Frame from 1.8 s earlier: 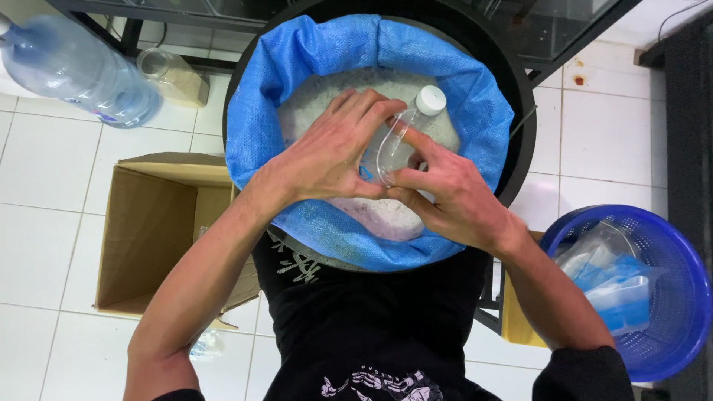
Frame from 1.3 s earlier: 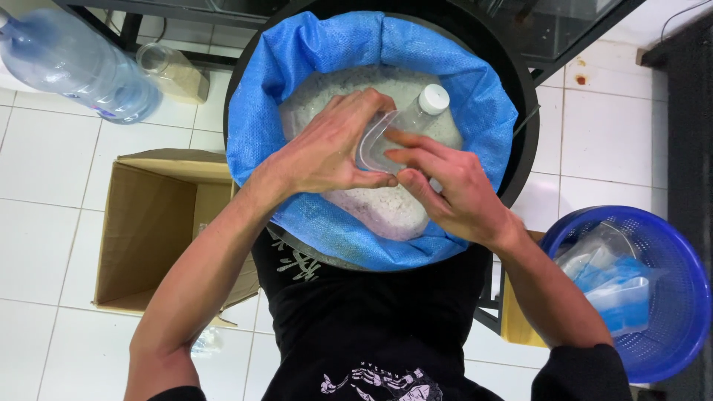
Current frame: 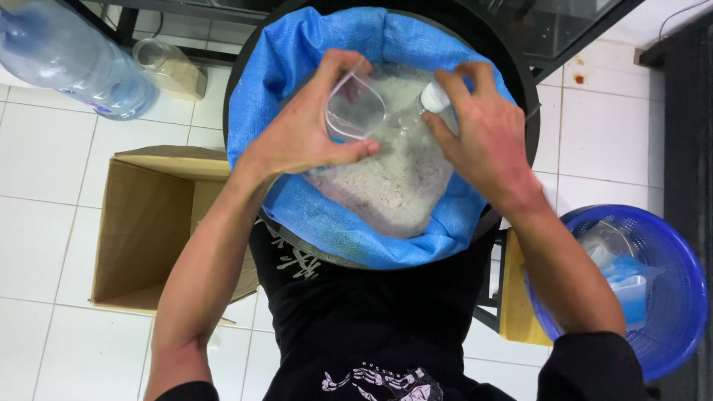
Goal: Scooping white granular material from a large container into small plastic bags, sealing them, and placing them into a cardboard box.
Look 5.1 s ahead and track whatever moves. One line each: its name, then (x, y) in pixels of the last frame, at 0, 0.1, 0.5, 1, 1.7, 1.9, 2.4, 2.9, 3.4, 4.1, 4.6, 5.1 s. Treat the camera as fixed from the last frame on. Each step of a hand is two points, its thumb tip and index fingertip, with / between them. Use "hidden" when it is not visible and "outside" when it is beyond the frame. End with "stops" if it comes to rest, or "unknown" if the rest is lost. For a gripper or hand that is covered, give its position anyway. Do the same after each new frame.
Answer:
small clear zip bag with blue print: (352, 116) (339, 110) (367, 99) (365, 100) (358, 111) (355, 96) (352, 92) (334, 81) (346, 92) (356, 92) (358, 91) (347, 89)
cut clear bottle scoop with white cap: (421, 120) (421, 120) (421, 120) (421, 120) (409, 131) (405, 131) (413, 122) (397, 114) (401, 117) (388, 130) (368, 161) (367, 159)
left hand: (379, 150)/(366, 75) (372, 135)/(356, 62) (392, 125)/(386, 50) (389, 117)/(385, 54) (386, 153)/(390, 59) (385, 131)/(384, 34) (381, 127)/(381, 31) (366, 118)/(363, 17) (375, 131)/(375, 36) (380, 128)/(384, 40) (384, 127)/(386, 39) (374, 118)/(372, 35)
right hand: (425, 118)/(439, 76) (407, 137)/(420, 84) (337, 192)/(358, 116) (331, 180)/(347, 124) (432, 120)/(428, 109) (426, 128)/(426, 115) (455, 118)/(459, 94) (432, 114)/(418, 100) (434, 119)/(428, 101) (403, 128)/(398, 123) (387, 175)/(369, 146) (399, 174)/(387, 142)

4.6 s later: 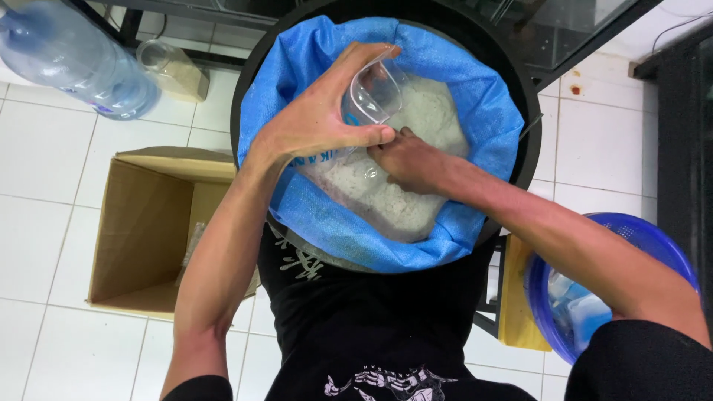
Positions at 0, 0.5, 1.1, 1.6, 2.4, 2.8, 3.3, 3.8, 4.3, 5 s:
small clear zip bag with blue print: (370, 100) (359, 98) (379, 111) (391, 128) (386, 129) (374, 119) (353, 92) (310, 116) (311, 107) (369, 91)
cut clear bottle scoop with white cap: (373, 167) (374, 166) (467, 134) (456, 115) (422, 96) (460, 71) (475, 99) (366, 129) (343, 132) (429, 124)
left hand: (395, 135)/(398, 51) (385, 127)/(385, 47) (397, 145)/(397, 66) (410, 159)/(412, 92) (414, 147)/(409, 78) (400, 136)/(389, 76) (375, 110)/(361, 25) (336, 134)/(321, 63) (336, 130)/(321, 50) (391, 121)/(383, 46)
right hand: (391, 181)/(373, 153) (405, 181)/(392, 149) (497, 166)/(484, 120) (479, 143)/(475, 90) (460, 122)/(450, 55) (478, 99)/(494, 42) (482, 133)/(495, 59) (374, 143)/(382, 117) (342, 146)/(348, 117) (446, 156)/(460, 133)

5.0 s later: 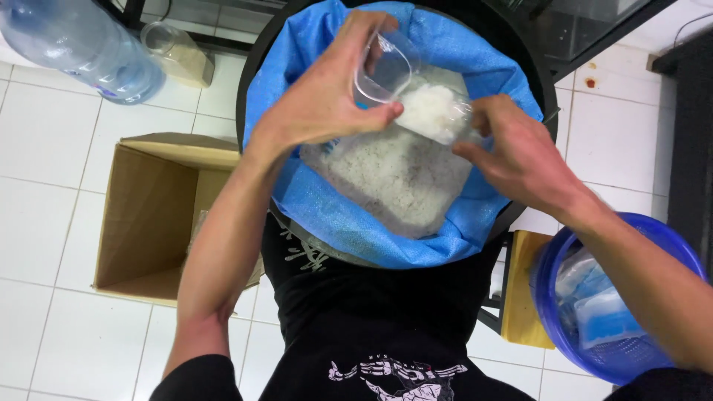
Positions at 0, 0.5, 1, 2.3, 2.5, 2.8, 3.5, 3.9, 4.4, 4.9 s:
small clear zip bag with blue print: (379, 78) (423, 94) (417, 108) (411, 94) (362, 74) (347, 90) (340, 92) (348, 92) (379, 100) (420, 105)
cut clear bottle scoop with white cap: (440, 115) (534, 93) (491, 89) (495, 57) (544, 58) (440, 134) (390, 108) (405, 104) (469, 110) (529, 100)
left hand: (401, 110)/(395, 29) (435, 135)/(442, 39) (438, 140)/(443, 58) (434, 124)/(420, 49) (387, 103)/(363, 22) (373, 118)/(350, 36) (370, 119)/(343, 34) (377, 120)/(352, 31) (404, 135)/(389, 41) (436, 148)/(428, 56)
right hand: (456, 149)/(472, 125) (543, 141)/(569, 97) (519, 127)/(526, 66) (513, 95)/(533, 22) (547, 106)/(576, 35) (465, 135)/(476, 139) (396, 127)/(410, 103) (411, 130)/(423, 96) (479, 149)/(494, 101) (534, 146)/(559, 81)

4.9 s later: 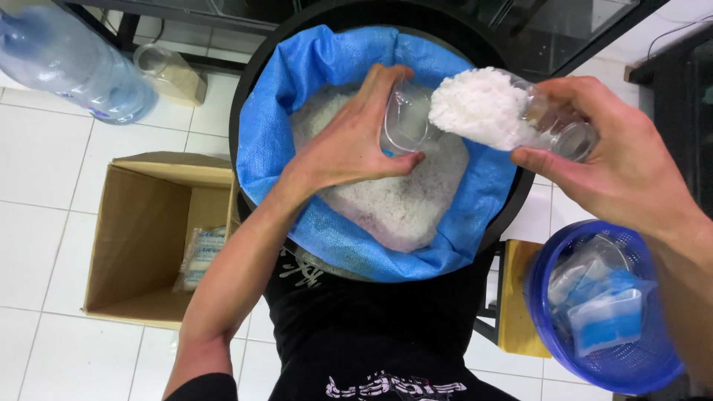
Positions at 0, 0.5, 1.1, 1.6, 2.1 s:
small clear zip bag with blue print: (405, 120) (399, 131) (406, 134) (398, 132) (388, 127)
cut clear bottle scoop with white cap: (507, 114) (468, 114) (457, 114) (444, 100) (450, 92)
left hand: (422, 161)/(411, 75) (423, 162)/(417, 89) (426, 162)/(416, 97) (423, 157)/(404, 82) (413, 153)/(393, 79)
right hand: (514, 157)/(534, 95) (493, 152)/(491, 90) (483, 138)/(465, 78) (485, 126)/(465, 54) (486, 117)/(475, 34)

